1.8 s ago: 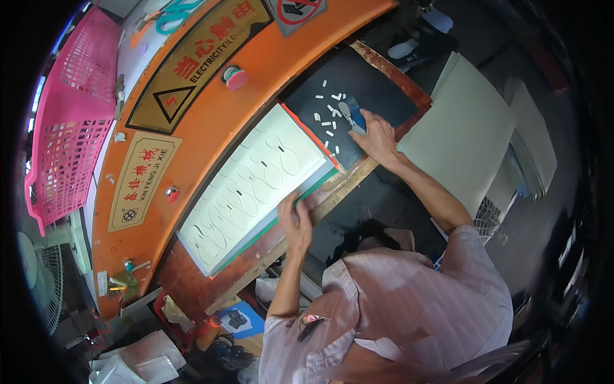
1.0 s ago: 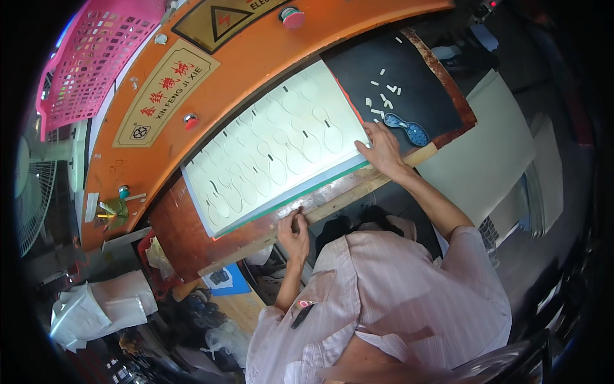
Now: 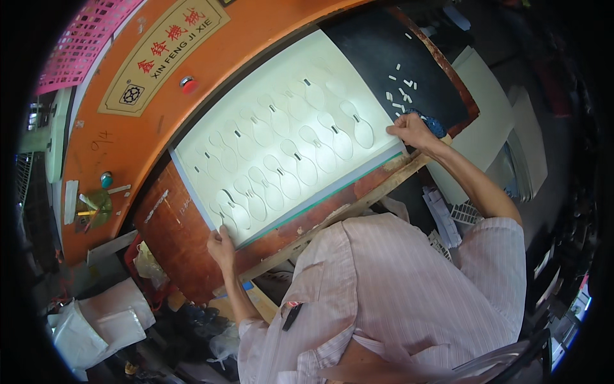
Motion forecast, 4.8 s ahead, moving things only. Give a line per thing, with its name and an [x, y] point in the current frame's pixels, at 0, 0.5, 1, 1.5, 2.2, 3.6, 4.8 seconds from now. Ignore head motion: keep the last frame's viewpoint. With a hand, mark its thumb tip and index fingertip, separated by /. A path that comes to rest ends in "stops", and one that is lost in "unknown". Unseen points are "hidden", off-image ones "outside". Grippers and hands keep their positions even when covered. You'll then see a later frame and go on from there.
large pale die-cut sheet: [283, 134] [276, 130] [293, 148] [297, 136] [296, 140] [296, 139] [289, 152]
stack of pale insole-shaped cutouts: hidden hidden hidden hidden [349, 158] [281, 164] [281, 181]
left hand: [221, 227]/[222, 232] [213, 219]/[215, 222] [234, 248]/[233, 250] [394, 184]/[396, 142] [365, 171]/[362, 148] [264, 161]/[271, 146] [292, 190]/[294, 182]
right hand: [388, 131]/[397, 136] [373, 115]/[378, 114] [399, 160]/[396, 156] [398, 162]/[388, 153] [377, 173]/[368, 174] [350, 201]/[348, 203] [363, 221]/[369, 224]

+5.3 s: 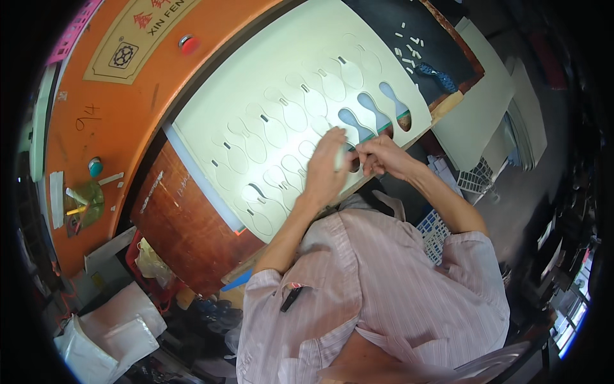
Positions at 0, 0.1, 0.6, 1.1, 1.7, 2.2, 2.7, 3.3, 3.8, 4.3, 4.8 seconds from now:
stack of pale insole-shaped cutouts: [333, 149] [288, 146] [321, 163] [256, 184] [284, 180] [272, 188] [257, 199] [286, 184] [231, 210] [253, 206] [230, 216]
left hand: [349, 157]/[344, 137] [290, 151]/[285, 134] [344, 183]/[339, 162] [279, 190]/[274, 176] [284, 192]/[276, 173] [263, 204]/[259, 183] [245, 215]/[243, 199] [305, 210]/[301, 189] [253, 228]/[240, 212] [260, 224]/[249, 208] [226, 238]/[214, 225]
right hand: [360, 149]/[365, 159] [367, 157]/[370, 160] [348, 164]/[358, 173] [332, 183]/[337, 187] [324, 180]/[328, 191] [283, 191]/[289, 173] [319, 192]/[323, 194] [306, 193]/[309, 202] [303, 206]/[307, 210] [288, 206]/[293, 217] [274, 216]/[279, 212]

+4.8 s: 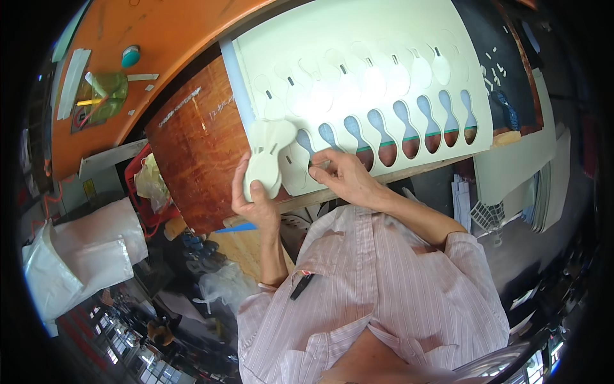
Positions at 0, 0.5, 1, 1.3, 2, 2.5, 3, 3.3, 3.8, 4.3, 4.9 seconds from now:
stack of pale insole-shaped cutouts: [267, 156] [292, 162] [291, 162] [285, 164] [331, 138] [330, 127] [337, 126] [337, 130] [260, 169] [258, 175] [254, 179]
left hand: [255, 178]/[245, 160] [305, 187]/[295, 167] [304, 185]/[285, 162] [293, 184]/[276, 162] [338, 171]/[315, 139] [323, 115]/[313, 101] [327, 117]/[327, 105] [331, 121]/[331, 106] [258, 169]/[264, 157] [259, 176]/[255, 168] [276, 194]/[267, 186]
right hand: [313, 173]/[318, 170] [305, 168]/[318, 182] [309, 166]/[319, 182] [306, 169]/[307, 184] [322, 160]/[328, 147] [347, 138]/[342, 109] [339, 139]/[336, 112] [342, 138]/[336, 116] [273, 168]/[272, 150] [353, 157]/[350, 150] [478, 117]/[488, 110]

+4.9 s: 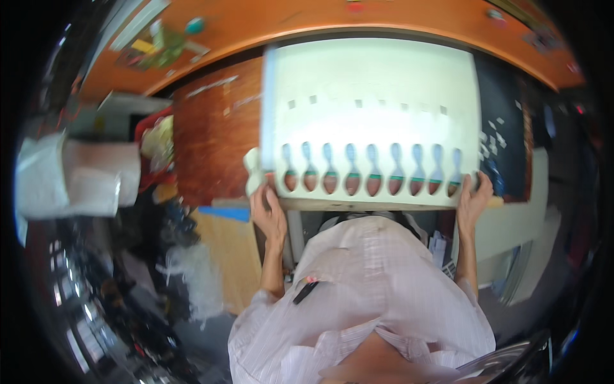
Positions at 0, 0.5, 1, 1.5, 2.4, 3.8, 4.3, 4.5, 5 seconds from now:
large pale die-cut sheet: [374, 117] [378, 116] [378, 134] [377, 134] [375, 121] [385, 120] stops
left hand: [268, 190]/[263, 182] [271, 167]/[271, 170] [265, 198]/[270, 206] [264, 182]/[266, 186] [270, 172]/[262, 164] [293, 85]/[286, 86] [296, 76]/[291, 85] stops
right hand: [467, 176]/[478, 173] [475, 163]/[472, 168] [468, 180]/[464, 187] [470, 168]/[470, 177] [472, 119]/[469, 127] [482, 72]/[478, 72] [483, 71]/[479, 74] [483, 71]/[479, 75] [480, 74]/[481, 82]

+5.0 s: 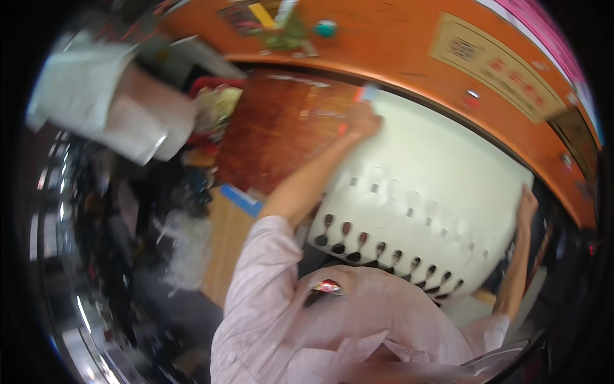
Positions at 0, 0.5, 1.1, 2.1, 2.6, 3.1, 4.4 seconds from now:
large pale die-cut sheet: [427, 192] [426, 200] [417, 199] [437, 201] [443, 204] stops
left hand: [377, 117]/[368, 119] [382, 110]/[370, 117] [370, 110]/[358, 108] [472, 268]/[480, 243] [472, 260]/[476, 237] [461, 241]/[473, 234] [481, 252]/[476, 250]
right hand: [525, 187]/[523, 194] [524, 183]/[515, 186] [509, 212]/[511, 214] [483, 256]/[475, 254] [484, 252]/[474, 250] [473, 251]/[476, 242] [490, 241]/[483, 238]

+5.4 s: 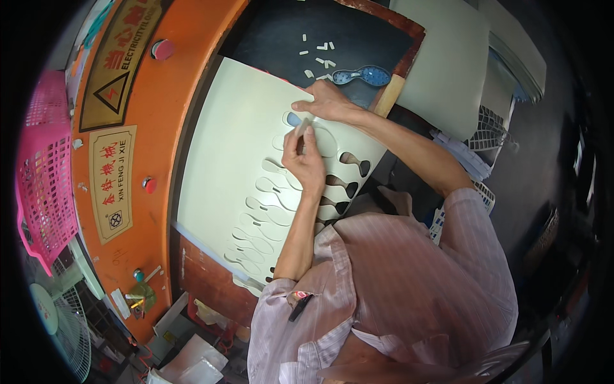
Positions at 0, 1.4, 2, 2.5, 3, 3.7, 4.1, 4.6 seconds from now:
thin stack of pale insole-shaped cutouts: [301, 132] hidden [285, 166] [290, 184] [292, 186] [327, 200] [272, 168] [242, 208]
left hand: [309, 127]/[306, 122] [377, 184]/[379, 180] [271, 167]/[280, 153] [280, 181]/[288, 167] [288, 183]/[294, 177] [325, 208]/[324, 205] [278, 177]/[272, 166] [249, 210]/[248, 204]
right hand: [295, 107]/[301, 102] [296, 107]/[309, 102] [301, 181]/[293, 161] [294, 188]/[287, 174] [300, 185]/[298, 178] [335, 172]/[336, 174] [340, 158]/[344, 152] [333, 159]/[336, 147]

